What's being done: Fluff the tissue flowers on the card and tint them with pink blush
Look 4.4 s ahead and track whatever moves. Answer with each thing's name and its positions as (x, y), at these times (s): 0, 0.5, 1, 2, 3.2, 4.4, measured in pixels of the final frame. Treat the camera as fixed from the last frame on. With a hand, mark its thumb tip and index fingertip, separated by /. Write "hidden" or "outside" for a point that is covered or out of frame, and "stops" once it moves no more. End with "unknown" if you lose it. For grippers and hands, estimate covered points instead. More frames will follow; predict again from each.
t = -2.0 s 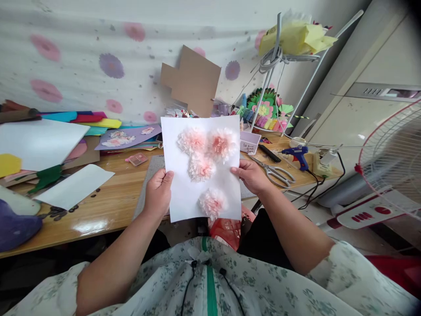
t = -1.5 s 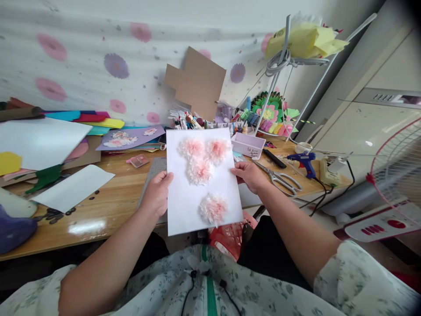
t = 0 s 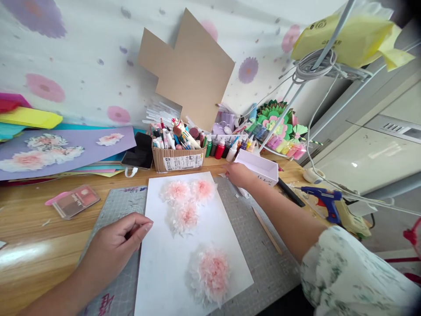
white tissue scrap: (237, 192) (238, 203) (262, 202) hidden hidden hidden
right hand: (222, 177)/(221, 173) (240, 195)/(237, 197) (250, 191)/(251, 190) unknown

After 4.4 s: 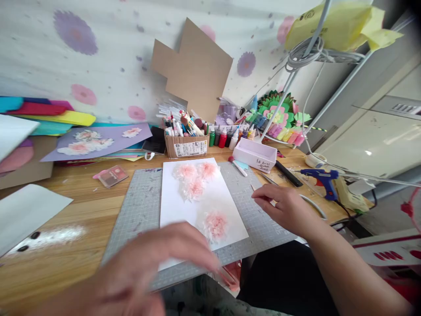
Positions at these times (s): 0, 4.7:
right hand: (257, 200)/(253, 202) (191, 136)/(189, 130)

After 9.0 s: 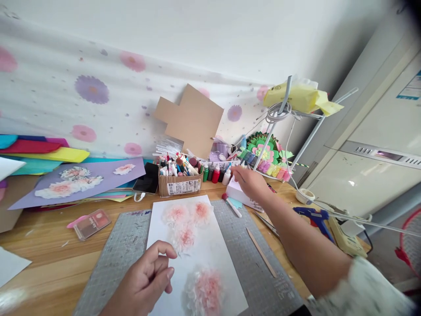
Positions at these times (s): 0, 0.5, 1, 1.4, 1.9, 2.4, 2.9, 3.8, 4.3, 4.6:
shallow lilac box: (238, 193) (238, 193) (246, 192) (267, 165) (239, 190) (238, 194) (238, 194) (242, 196) (95, 255) (66, 258)
thin blue paintbrush: (241, 167) (219, 141) hidden hidden hidden hidden hidden hidden (145, 257) (108, 261)
clear plastic paint palette: hidden hidden hidden hidden hidden hidden (270, 195) (188, 262) outside outside
left hand: (175, 263)/(166, 271) (172, 274)/(150, 294) (168, 267)/(144, 287) (167, 255)/(149, 276) (167, 254)/(151, 276) (166, 254)/(149, 275) (167, 251)/(152, 274) (179, 264)/(180, 253) outside outside
right hand: (233, 173)/(229, 172) (219, 152)/(221, 150) (245, 200)/(249, 196) (268, 171)/(272, 172) (243, 197)/(244, 192) (258, 191)/(259, 187) (262, 186)/(265, 184) (247, 206)/(252, 210) (125, 271)/(142, 265) (96, 269)/(113, 263)

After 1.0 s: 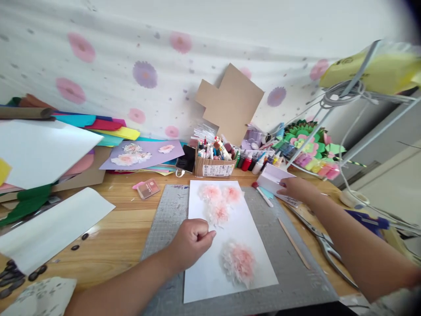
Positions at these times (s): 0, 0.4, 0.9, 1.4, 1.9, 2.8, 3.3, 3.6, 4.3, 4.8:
shallow lilac box: (276, 183) (309, 157) (270, 179) (268, 183) (268, 183) (274, 185) (156, 209) (136, 207) (140, 193) (140, 193)
thin blue paintbrush: hidden hidden hidden hidden hidden hidden (182, 225) (155, 219) (301, 222) (302, 223)
clear plastic paint palette: hidden hidden hidden hidden (310, 189) (232, 240) hidden outside (266, 246) (299, 241)
left hand: (211, 231)/(194, 240) (209, 221)/(195, 233) (208, 221)/(196, 234) (207, 221)/(193, 233) (208, 218)/(196, 233) (222, 230)/(219, 222) outside outside/(220, 310) (234, 222)/(227, 222) (199, 204)/(194, 196)
right hand: (277, 190)/(282, 187) (312, 163)/(316, 164) (276, 186)/(277, 181) (293, 183)/(294, 179) (299, 178)/(302, 176) (282, 195)/(286, 200) (180, 225)/(190, 224) (156, 220)/(166, 218) (275, 217)/(268, 210) (278, 224)/(280, 230)

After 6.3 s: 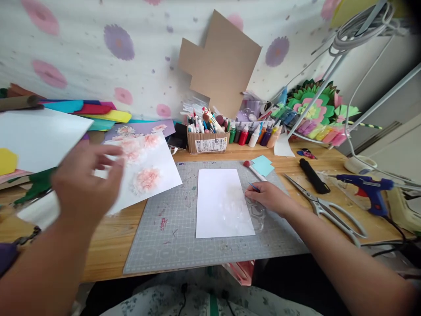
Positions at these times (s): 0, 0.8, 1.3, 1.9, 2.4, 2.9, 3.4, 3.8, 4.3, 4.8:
thin blue paintbrush: (255, 189) (265, 169) (242, 176) stops
clear plastic paint palette: (240, 209) (228, 187) (220, 184) stops
red paint bottle: (243, 136) (243, 136) (243, 136) (242, 136) (217, 207) (213, 212) (209, 214) (210, 203) (211, 221) (213, 205)
translucent nozzle cap: (246, 127) (246, 127) (246, 127) (243, 152) (237, 196) (231, 203) (230, 205) (228, 192) (232, 203) (222, 190)
left hand: (190, 207)/(196, 200) (215, 228)/(225, 210) unknown
right hand: (246, 192)/(248, 199) (257, 173)/(254, 187) (259, 171)/(252, 166) (242, 126)/(244, 124) (233, 197)/(238, 194) (217, 209)/(222, 205) (217, 213)/(221, 209) (217, 197)/(225, 198) (212, 201)/(227, 209) (220, 175)/(221, 183)

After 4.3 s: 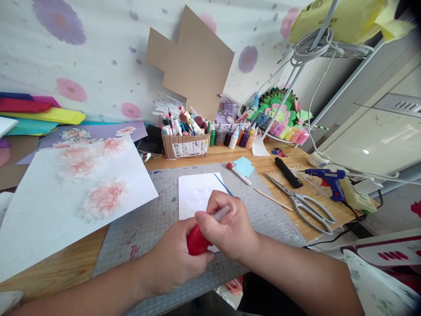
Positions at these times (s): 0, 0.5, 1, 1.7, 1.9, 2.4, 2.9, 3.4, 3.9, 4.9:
red paint bottle: (197, 240) (198, 221) (202, 250) (203, 189) (204, 195) (210, 198) (209, 214) (204, 202) (190, 196) (190, 194)
translucent nozzle cap: (220, 214) (208, 201) hidden hidden hidden hidden (223, 201) (223, 192) (235, 186) (244, 186)
left hand: (210, 254)/(212, 245) (203, 222)/(205, 219) (220, 247)/(221, 244) (186, 193)/(193, 190) (189, 203)/(194, 195) (201, 210)/(203, 203) (226, 222)/(210, 211) (216, 211)/(202, 205) (199, 202)/(194, 195) (194, 198)/(194, 188)
right hand: (198, 217)/(216, 225) (205, 184)/(207, 194) (203, 185)/(206, 218) (211, 191)/(211, 187) (209, 196)/(215, 191) (220, 193)/(219, 190) (222, 200)/(222, 201) (218, 201)/(213, 193) (232, 196)/(231, 188) (241, 190)/(239, 188)

